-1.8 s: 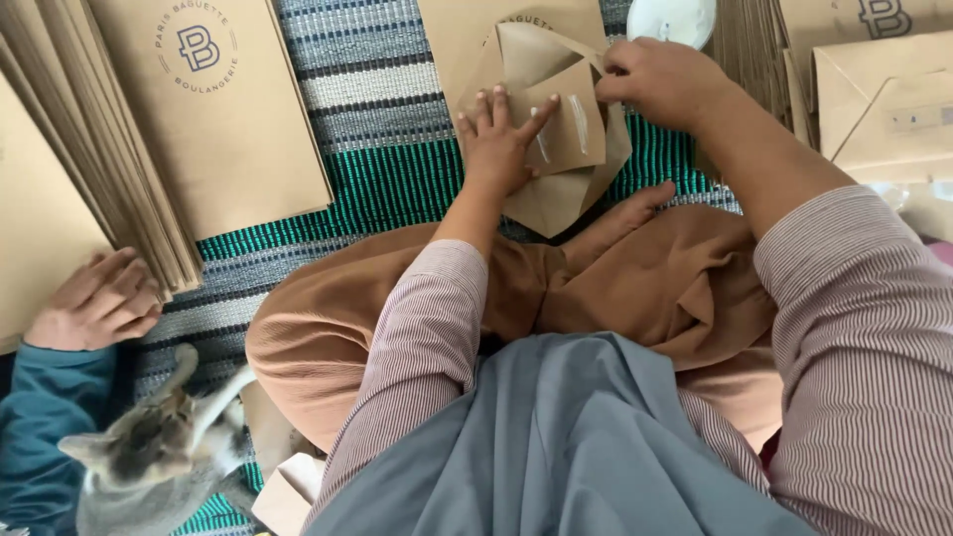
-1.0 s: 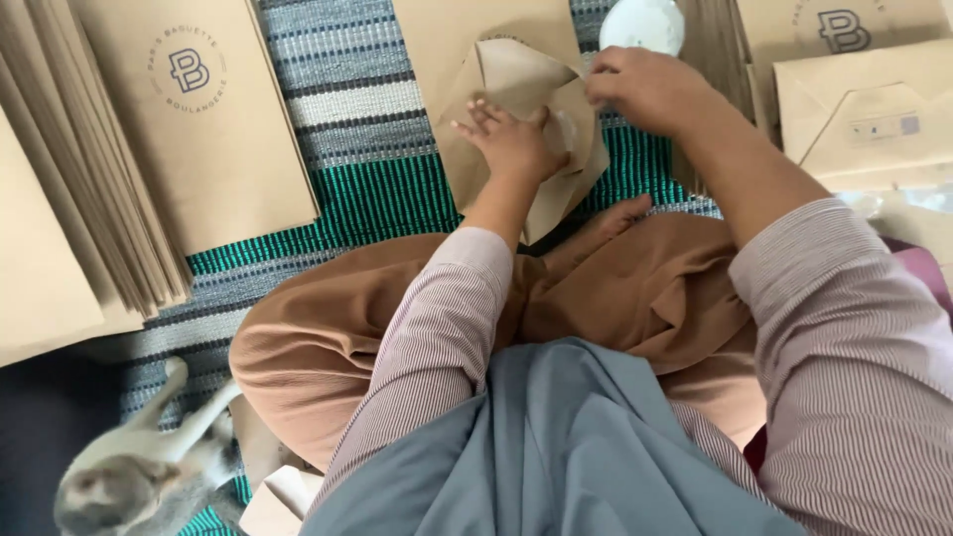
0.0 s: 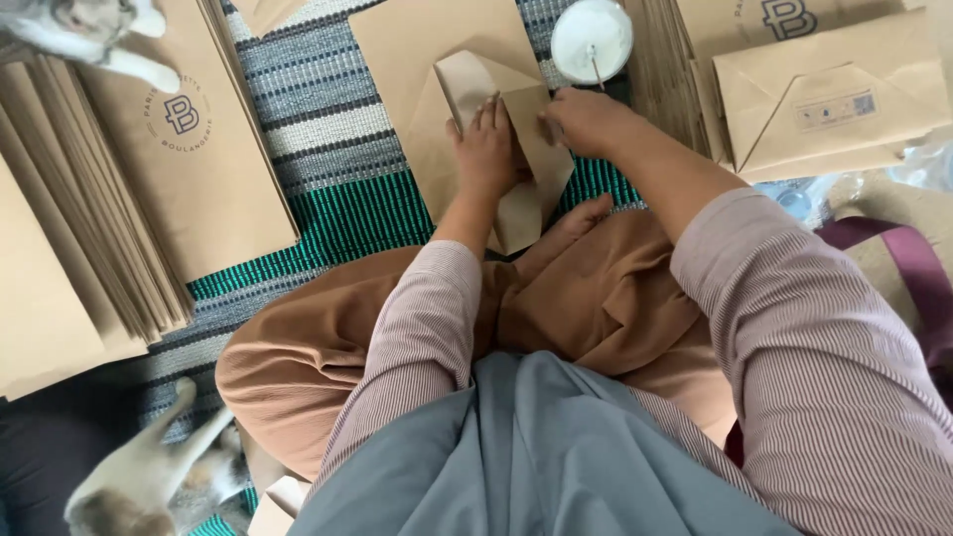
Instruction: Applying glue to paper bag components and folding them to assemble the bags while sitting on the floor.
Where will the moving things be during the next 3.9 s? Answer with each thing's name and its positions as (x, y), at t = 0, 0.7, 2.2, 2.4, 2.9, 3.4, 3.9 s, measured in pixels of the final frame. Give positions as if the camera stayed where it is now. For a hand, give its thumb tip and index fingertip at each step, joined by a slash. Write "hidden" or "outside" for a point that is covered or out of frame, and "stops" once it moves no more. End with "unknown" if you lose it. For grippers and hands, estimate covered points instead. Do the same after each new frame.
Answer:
brown cardboard base insert: (514, 152) (485, 158) stops
left hand: (521, 160)/(498, 95) (466, 149)/(452, 113) (469, 144)/(449, 101) (486, 170)/(460, 129) (487, 213)/(462, 131) (485, 200)/(454, 130) (463, 186)/(436, 134)
right hand: (560, 144)/(544, 119) (546, 159)/(513, 112) (484, 102)/(486, 51) (515, 169)/(493, 118) (506, 192)/(500, 136) (499, 112)/(497, 104) (606, 63)/(620, 72)

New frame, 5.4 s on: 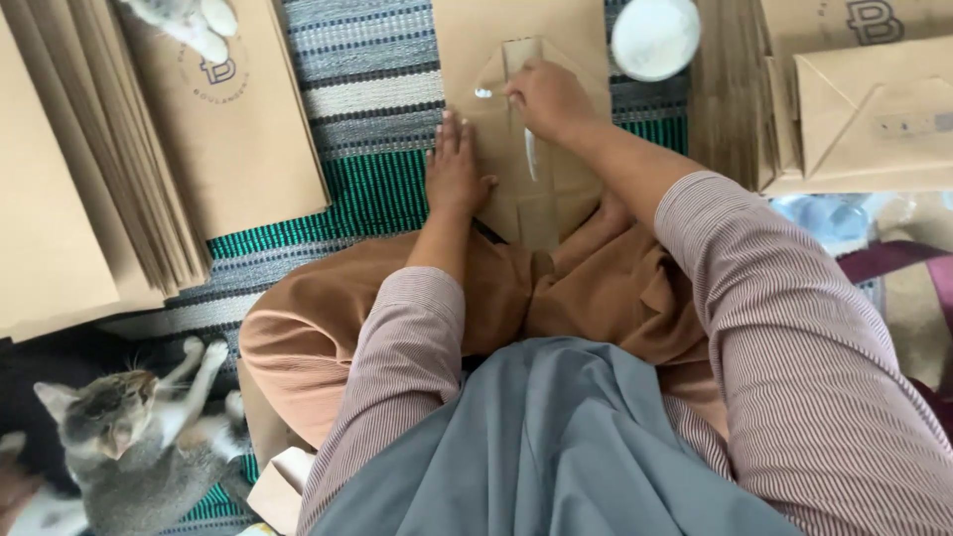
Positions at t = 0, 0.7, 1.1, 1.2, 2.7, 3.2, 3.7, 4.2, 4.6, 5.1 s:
thin glue applicator stick: (499, 92) (509, 62) (475, 110) (475, 109) (512, 53) (520, 52) (546, 46) (537, 48) (540, 44) (528, 48)
left hand: (491, 181)/(464, 120) (493, 181)/(464, 124) (493, 182)/(475, 137) (493, 182)/(474, 136) (490, 182)/(473, 135) (488, 183)/(479, 133) stops
right hand: (511, 91)/(504, 93) (525, 78)/(522, 86) (484, 119)/(492, 127) (484, 119)/(494, 128) (525, 70)/(525, 70) (537, 72)/(536, 69) (545, 46)/(556, 55) (558, 55)/(554, 53) (560, 58)/(552, 50) (541, 59)/(544, 57)

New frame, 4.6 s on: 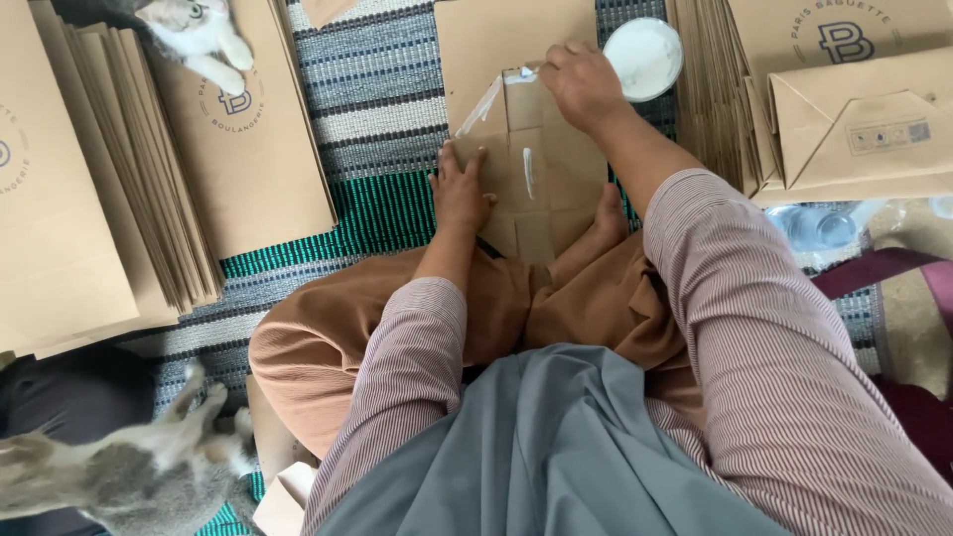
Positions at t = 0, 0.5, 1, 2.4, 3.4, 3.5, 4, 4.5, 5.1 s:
brown paper bag: (521, 122) (520, 122) (521, 120) (517, 123) (520, 125) (522, 125) (520, 120) (518, 122) (503, 107)
thin glue applicator stick: (536, 67) (525, 71) (628, 51) (546, 67) (601, 87) (598, 102) (584, 102) (558, 83) (614, 54)
left hand: (490, 198)/(481, 151) (490, 198)/(482, 150) (487, 195)/(487, 149) (485, 198)/(486, 150) (487, 199)/(485, 150) (488, 198)/(485, 150) (486, 196)/(485, 149) (486, 197)/(485, 149) (487, 179)/(472, 134)
right hand: (556, 80)/(548, 73) (539, 81)/(541, 79) (640, 61)/(635, 50) (568, 79)/(559, 76) (626, 79)/(613, 82) (629, 95)/(605, 92) (620, 104)/(597, 96) (604, 93)/(584, 90) (638, 48)/(624, 53)

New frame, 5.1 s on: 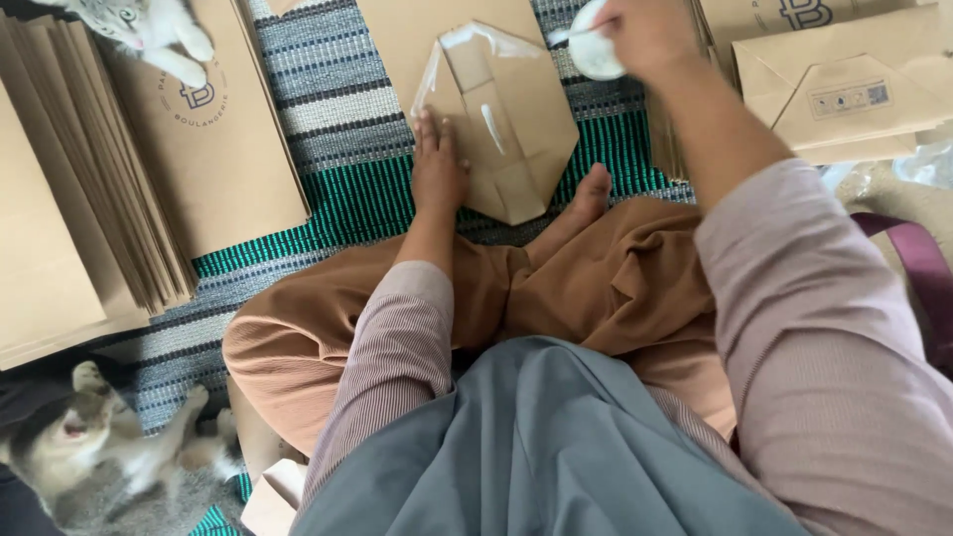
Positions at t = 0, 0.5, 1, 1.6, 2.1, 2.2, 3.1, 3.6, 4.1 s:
brown paper bag: (474, 89) (478, 86) (492, 98) (500, 118) stops
thin glue applicator stick: (581, 30) (579, 44) (576, 59) (532, 168) (543, 171) (544, 171) (495, 177) (462, 165) (467, 171)
left hand: (462, 164)/(444, 118) (464, 183)/(463, 147) (480, 189)/(466, 132) (497, 193)/(464, 122) (499, 192)/(463, 123) (498, 191)/(464, 123) (450, 162)/(442, 135) (431, 160)/(442, 135) (432, 161)/(441, 135)

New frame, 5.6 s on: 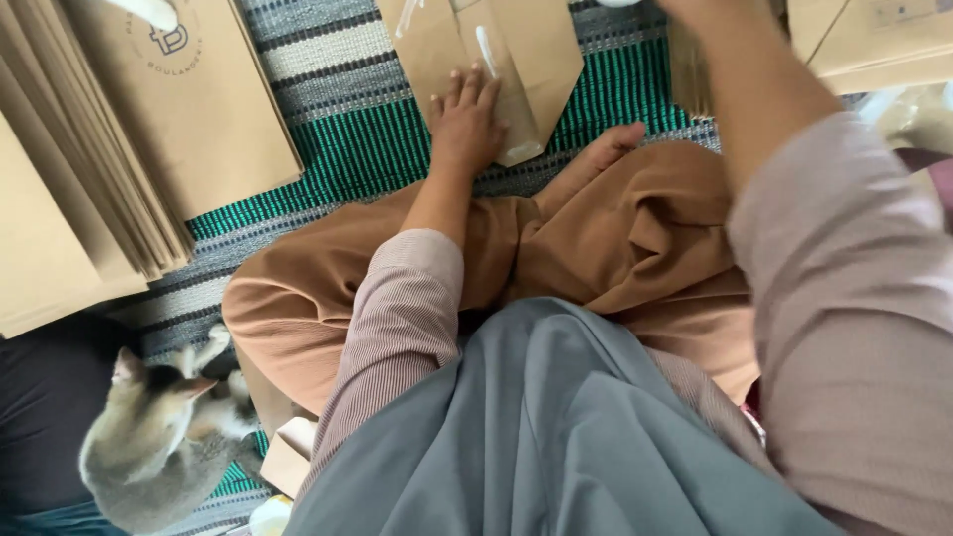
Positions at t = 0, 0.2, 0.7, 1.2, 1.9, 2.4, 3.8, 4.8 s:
thin glue applicator stick: hidden (587, 65) (556, 128) (569, 98) (556, 107) (584, 70) outside outside
left hand: (504, 121)/(498, 76) (533, 123)/(533, 82) (534, 117)/(531, 90) (532, 128)/(527, 95) (532, 128)/(526, 96) (533, 129)/(527, 98) (513, 131)/(528, 104) (441, 125)/(445, 83)
right hand: (628, 25)/(618, 40) (607, 49)/(599, 63) (583, 119)/(570, 129) (595, 86)/(585, 87) (587, 92)/(565, 99) (612, 61)/(595, 59) outside (556, 58)/(552, 66)

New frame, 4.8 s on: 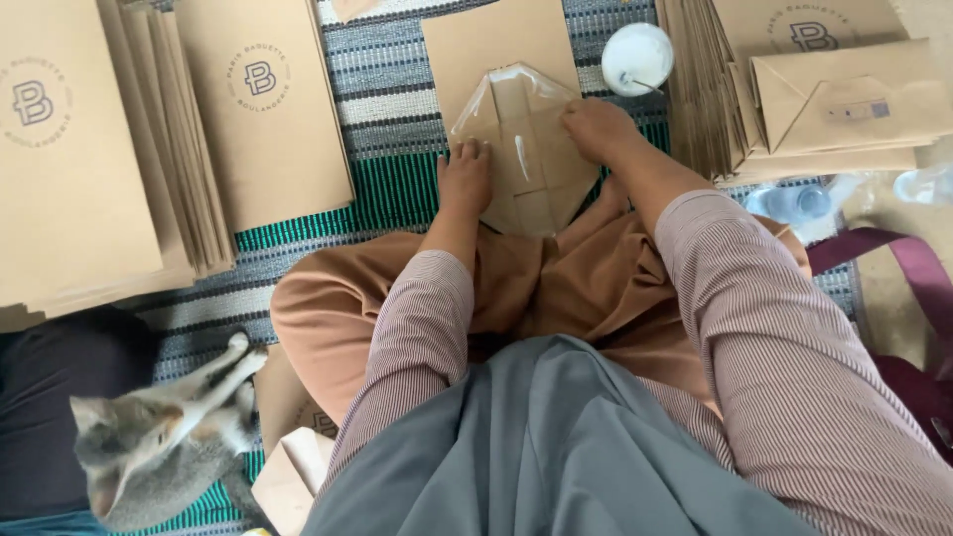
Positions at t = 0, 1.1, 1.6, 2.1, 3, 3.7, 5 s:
left hand: (477, 175)/(484, 143) (465, 141)/(466, 113) (467, 151)/(490, 130) (487, 172)/(496, 153) (509, 164)/(498, 132) (509, 169)/(492, 129) (500, 158)/(486, 127)
right hand: (578, 132)/(574, 139) (551, 114)/(546, 70) (561, 124)/(554, 120) (569, 149)/(543, 136) (505, 160)/(502, 127) (545, 151)/(563, 114) (554, 145)/(555, 113)

